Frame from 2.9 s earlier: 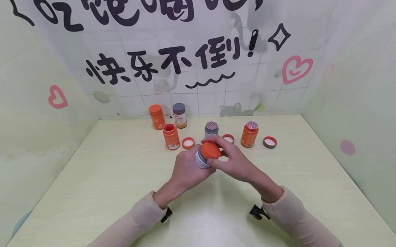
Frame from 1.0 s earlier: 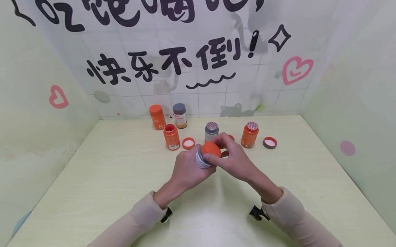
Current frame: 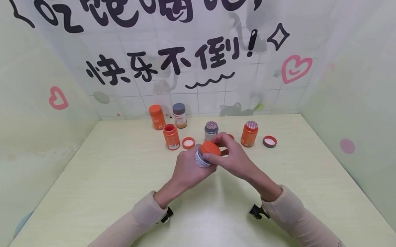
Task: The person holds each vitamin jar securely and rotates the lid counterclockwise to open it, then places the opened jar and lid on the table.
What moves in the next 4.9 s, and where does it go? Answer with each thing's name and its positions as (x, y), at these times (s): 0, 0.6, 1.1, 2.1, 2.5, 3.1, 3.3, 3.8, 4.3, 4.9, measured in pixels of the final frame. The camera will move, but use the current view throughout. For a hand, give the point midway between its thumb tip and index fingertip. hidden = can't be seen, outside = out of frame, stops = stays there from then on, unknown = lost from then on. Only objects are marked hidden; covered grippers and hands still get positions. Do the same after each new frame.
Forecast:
gray vitamin jar with white and orange label: (201, 159) (201, 159) (201, 158) (199, 155) (182, 138) (137, 123) (131, 124) (125, 126) (142, 140) (167, 157)
orange lid with white liner: (210, 150) (211, 150) (209, 149) (212, 144) (214, 144) (210, 148) (206, 149) (202, 151) stops
left hand: (206, 158) (206, 158) (205, 157) (203, 154) (188, 138) (140, 115) (134, 115) (128, 117) (144, 133) (169, 155)
right hand: (201, 148) (198, 148) (201, 149) (204, 144) (207, 143) (201, 147) (199, 148) (193, 151) stops

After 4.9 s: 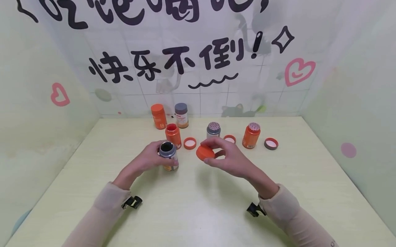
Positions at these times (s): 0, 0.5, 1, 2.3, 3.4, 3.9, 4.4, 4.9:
orange lid with white liner: (205, 153) (206, 154) (205, 154) (196, 158) (193, 165) stops
orange vitamin jar with orange lid: (159, 117) (159, 117) (159, 117) (159, 117) (159, 117) (156, 116) (150, 114) (146, 117)
left hand: (171, 155) (173, 160) (164, 162) (146, 113) (153, 113) (149, 111) (144, 109) (142, 109)
right hand: (197, 152) (197, 153) (197, 153) (184, 157) (186, 169) (184, 166) (184, 165) (190, 159)

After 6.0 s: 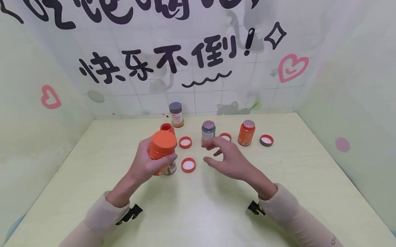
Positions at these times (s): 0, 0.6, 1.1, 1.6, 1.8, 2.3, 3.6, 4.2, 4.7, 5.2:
orange vitamin jar with orange lid: (162, 151) (204, 157) (210, 158) (209, 157) (209, 158) (210, 161) (211, 163) (210, 158) stops
left hand: (167, 149) (210, 156) (213, 158) (209, 157) (210, 160) (211, 161) (213, 166) (212, 161) (212, 164) (212, 160)
right hand: (198, 152) (205, 142) (197, 149) (196, 147) (194, 149) (193, 152) (194, 159) (192, 153) stops

